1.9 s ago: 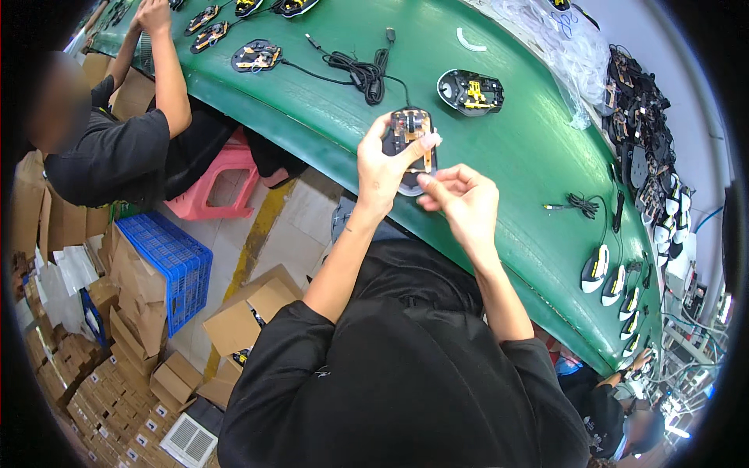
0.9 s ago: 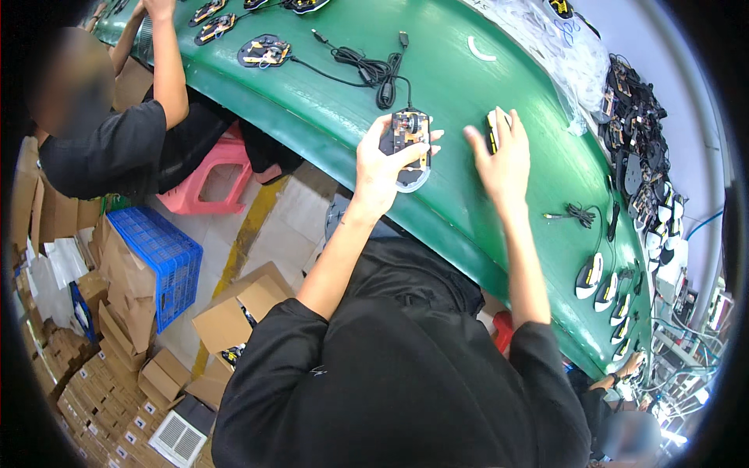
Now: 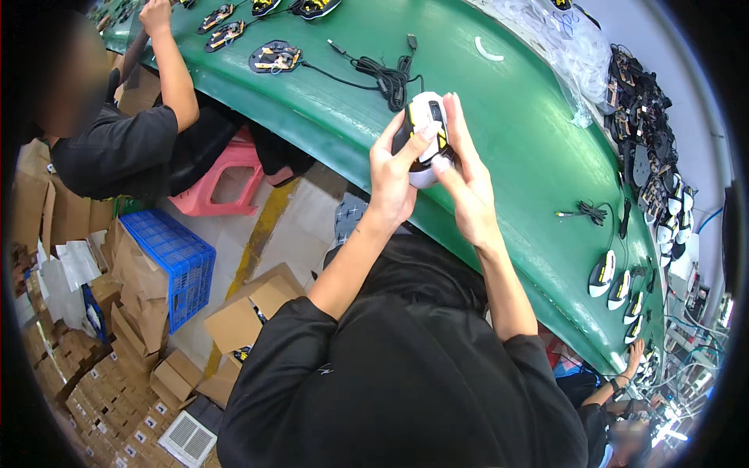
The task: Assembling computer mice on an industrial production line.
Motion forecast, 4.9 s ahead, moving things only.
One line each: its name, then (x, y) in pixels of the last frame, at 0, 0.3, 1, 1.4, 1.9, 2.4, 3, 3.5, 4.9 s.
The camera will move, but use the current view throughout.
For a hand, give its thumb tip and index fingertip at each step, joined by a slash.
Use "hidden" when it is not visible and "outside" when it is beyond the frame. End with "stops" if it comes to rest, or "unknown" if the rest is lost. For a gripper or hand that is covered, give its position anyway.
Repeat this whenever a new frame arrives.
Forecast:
black wired mouse base with circuit board: (423, 167) (439, 172) (582, 191) (567, 247) stops
white, black and yellow mouse top shell: (427, 132) (428, 157) (582, 173) (570, 237) stops
black wired mouse base with circuit board: (275, 57) (275, 57) (275, 57) (289, 59) (329, 85) (411, 122) (428, 121) (447, 123) (389, 166)
curved translucent white plastic strip: (486, 53) (486, 53) (486, 53) (486, 53) (508, 64) (444, 154) (452, 154) (458, 158) (391, 209)
left hand: (431, 132)/(425, 105) (412, 142)/(422, 121) (370, 97)/(371, 100) (283, 77)/(298, 39) (342, 68)/(346, 63) (417, 137)/(391, 100) (435, 147)/(387, 92) (452, 172)/(406, 91) (404, 129)/(422, 141)
right hand: (433, 157)/(443, 107) (427, 195)/(446, 151) (588, 204)/(581, 186) (578, 226)/(587, 223) (503, 65)/(513, 64) (452, 160)/(457, 146) (448, 162)/(455, 145) (454, 158)/(453, 152) (423, 128)/(419, 119)

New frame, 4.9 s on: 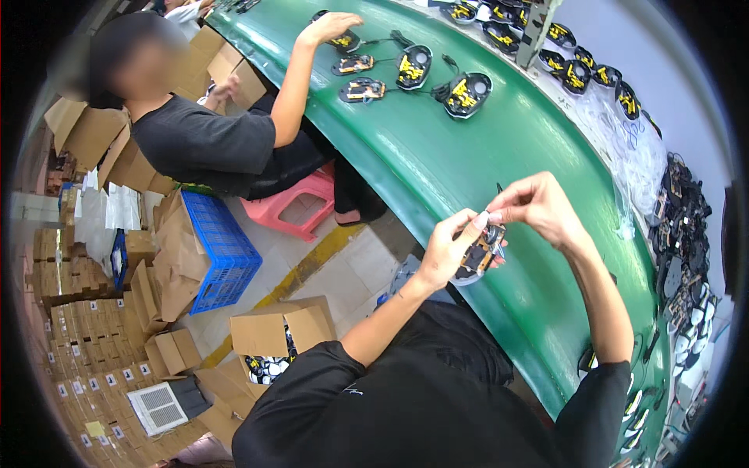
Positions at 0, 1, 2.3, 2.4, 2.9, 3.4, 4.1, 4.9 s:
black wired mouse base with circuit board: (476, 250) (482, 251) (483, 220) (484, 221) (481, 222) (490, 226) (499, 235) (505, 235)
curved translucent white plastic strip: (466, 282) (471, 284) (481, 254) (483, 256) (480, 256) (485, 259) (490, 265) (513, 277)
white, black and yellow mouse top shell: (467, 95) (467, 95) (486, 106) (488, 104) (577, 197) (565, 220) (559, 263) (525, 233)
left hand: (481, 214)/(492, 227) (472, 212)/(491, 225) (494, 212)/(490, 194) (497, 215)/(493, 196) (492, 217)/(490, 198) (490, 202)/(501, 199) (489, 204)/(509, 206) (514, 230)/(519, 208)
right hand: (497, 217)/(495, 207) (506, 221)/(517, 198) (504, 123)/(494, 100) (499, 120)/(493, 107) (575, 197)/(596, 200) (554, 224)/(574, 192) (537, 255)/(565, 240) (504, 250)/(523, 210)

